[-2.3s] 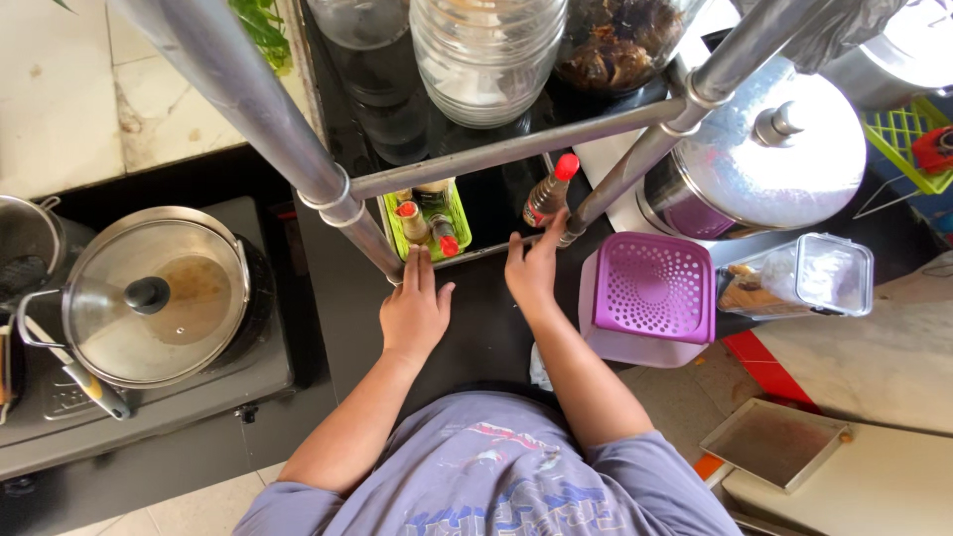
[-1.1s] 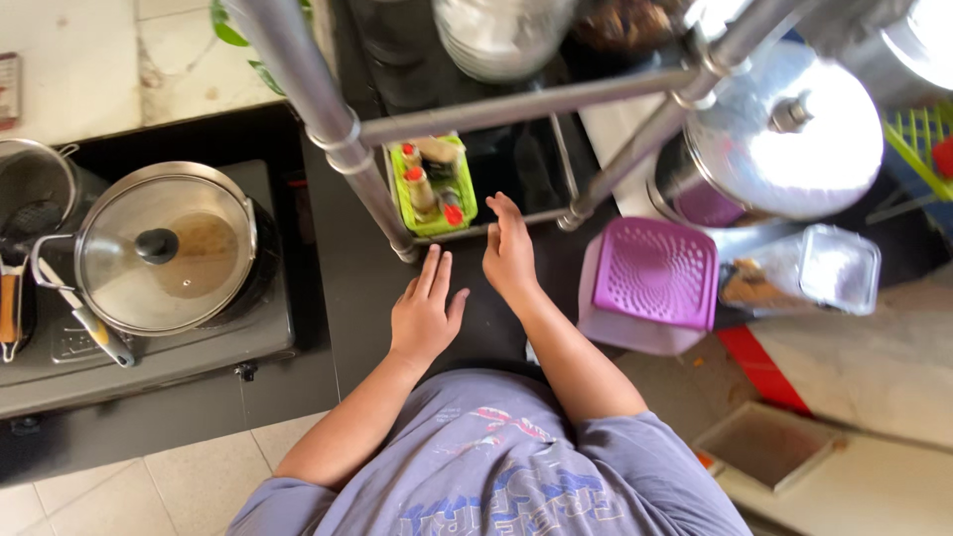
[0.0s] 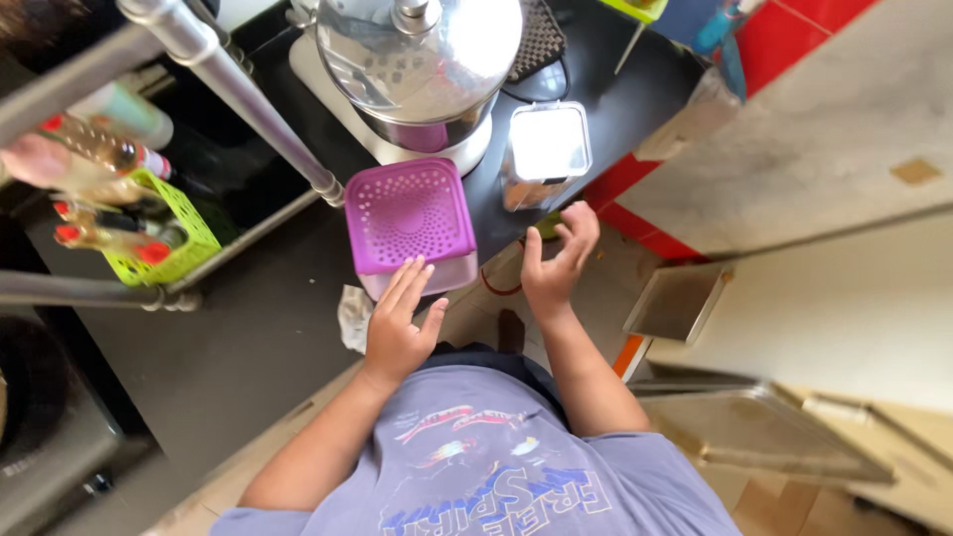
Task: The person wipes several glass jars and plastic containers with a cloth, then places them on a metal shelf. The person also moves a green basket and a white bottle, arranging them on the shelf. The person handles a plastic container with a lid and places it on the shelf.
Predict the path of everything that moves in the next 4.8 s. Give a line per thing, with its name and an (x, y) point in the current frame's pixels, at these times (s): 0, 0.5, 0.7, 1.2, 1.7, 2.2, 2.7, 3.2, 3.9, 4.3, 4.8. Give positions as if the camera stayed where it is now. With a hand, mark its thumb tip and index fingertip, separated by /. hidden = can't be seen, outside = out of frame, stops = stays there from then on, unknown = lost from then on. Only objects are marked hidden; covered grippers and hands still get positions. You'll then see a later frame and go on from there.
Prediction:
clear clip-lid container with orange packet: (543, 155) (509, 164) (521, 150) (441, 219) (172, 394) (221, 378) (207, 365) (206, 363) (209, 360) (167, 380) (162, 406)
crumpled white wipe: (354, 317) (354, 317) (354, 317) (354, 317) (354, 317) (296, 317) hidden hidden (271, 324) (191, 338) (263, 348)
left hand: (444, 301)/(429, 267) (474, 277)/(452, 246) (455, 287)/(434, 259) (386, 340)/(328, 287) (225, 412)/(150, 383) (250, 410)/(185, 364) (237, 394)/(200, 365) (238, 380)/(205, 357) (255, 380)/(194, 357) (214, 404)/(161, 372) (227, 417)/(174, 394)
right hand: (531, 230)/(567, 209) (474, 207)/(542, 174) (489, 202)/(542, 166) (397, 300)/(406, 235) (268, 417)/(248, 348) (293, 338)/(280, 330) (184, 455)/(153, 412) (178, 457)/(135, 420) (264, 313)/(255, 319) (219, 410)/(193, 347) (250, 338)/(215, 336)

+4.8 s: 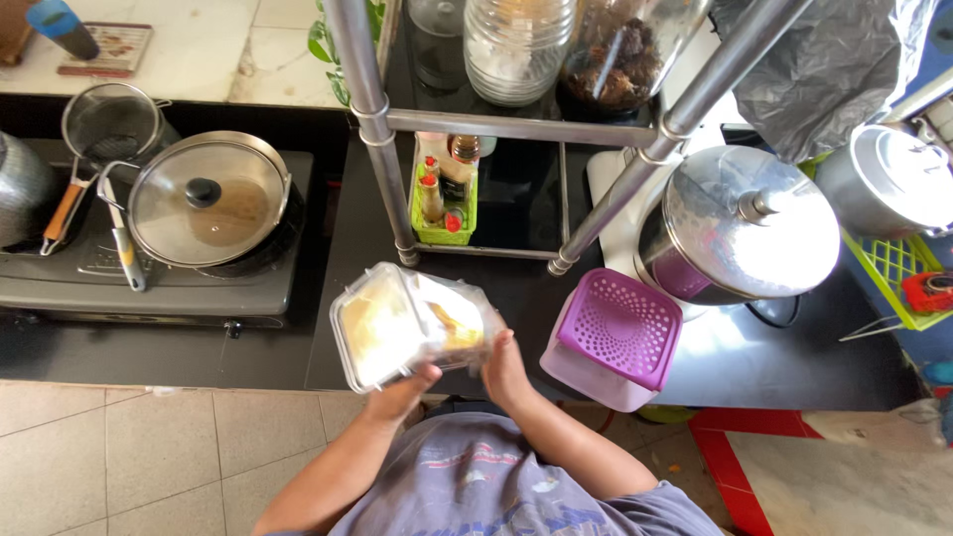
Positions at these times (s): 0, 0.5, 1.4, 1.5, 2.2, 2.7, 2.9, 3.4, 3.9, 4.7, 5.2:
clear clip-lid container with orange packet: (410, 325) (381, 307) outside outside outside outside outside outside (465, 10) stops
crumpled white wipe: (488, 339) (468, 319) (428, 126) (436, 124) (448, 131) (548, 112) (577, 99) (552, 98) (506, 100) (477, 219) (489, 322)
left hand: (438, 369)/(414, 321) (423, 351)/(382, 279) outside outside outside outside (436, 3)/outside (444, 30)/(444, 14) (406, 16)/(430, 41) (457, 243)/(443, 242) (477, 328)/(488, 334)
right hand: (512, 332)/(468, 304) (479, 302)/(467, 307) (458, 135)/(442, 108) (464, 134)/(451, 105) (475, 138)/(466, 109) (583, 98)/(583, 76) (609, 84)/(609, 62) (575, 83)/(575, 64) (522, 79)/(530, 48) (479, 240)/(495, 201) (513, 357)/(502, 325)

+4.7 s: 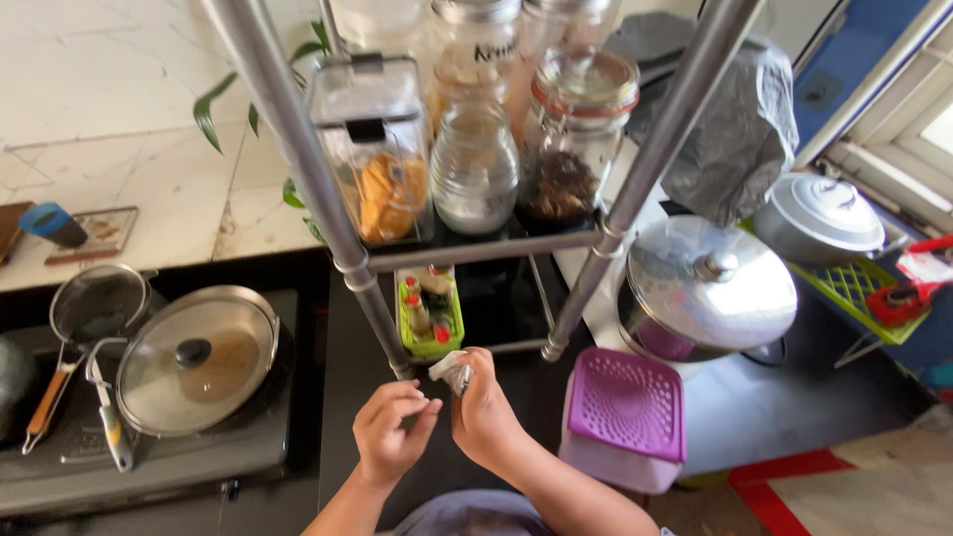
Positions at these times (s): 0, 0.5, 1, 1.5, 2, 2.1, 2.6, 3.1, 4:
plastic container with purple patterned lid: (625, 414) (625, 414) (641, 421) (574, 438) (525, 327) (520, 319) (513, 317) (506, 312) (504, 297)
crumpled white wipe: (450, 371) (475, 465) (686, 468) (620, 504) (560, 387) (552, 374) (534, 375) (517, 356) (545, 415)
left hand: (434, 398)/(420, 401) (471, 470)/(483, 472) (582, 477)/(555, 431) (529, 503)/(499, 462) (495, 383)/(452, 346) (493, 376)/(448, 340) (514, 391)/(471, 346) (513, 416)/(489, 372) (502, 423)/(495, 397)
right hand: (455, 390)/(463, 352) (513, 502)/(494, 470) (662, 450)/(692, 456) (595, 487)/(611, 473) (547, 367)/(565, 374) (542, 357)/(557, 360) (529, 357)/(539, 354) (513, 342)/(526, 341) (531, 404)/(548, 398)

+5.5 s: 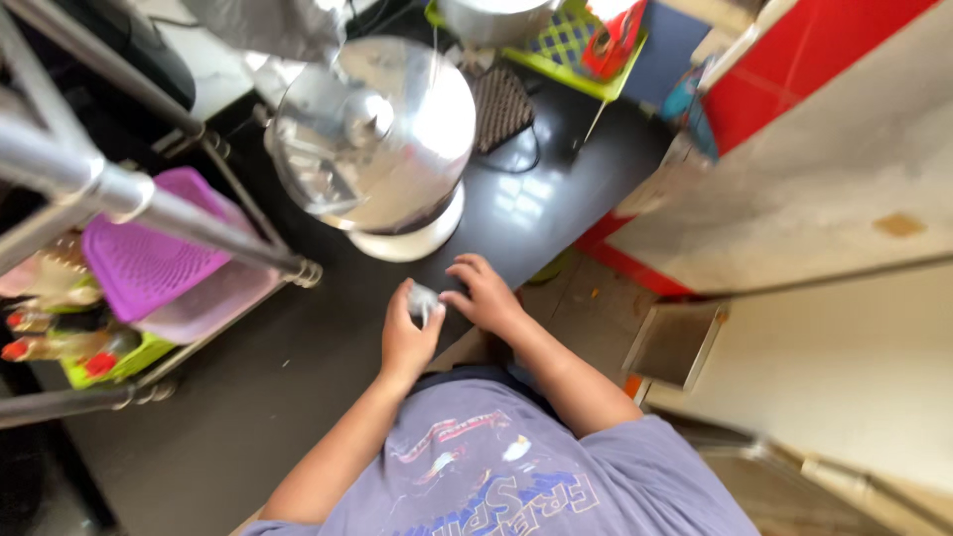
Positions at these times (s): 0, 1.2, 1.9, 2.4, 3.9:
red ABC soy sauce pouch: (614, 36) (621, 16) (464, 216) (352, 250) (383, 264)
tiered metal shelf rack: (60, 223) (60, 223) (60, 223) (60, 223) outside
left hand: (440, 307)/(414, 279) (565, 209)/(559, 202) (432, 261)/(426, 253) (104, 397)/(31, 429) (272, 283)/(256, 292)
right hand: (447, 296)/(453, 271) outside (488, 193)/(476, 184) (332, 247)/(324, 237) (391, 266)/(385, 253)

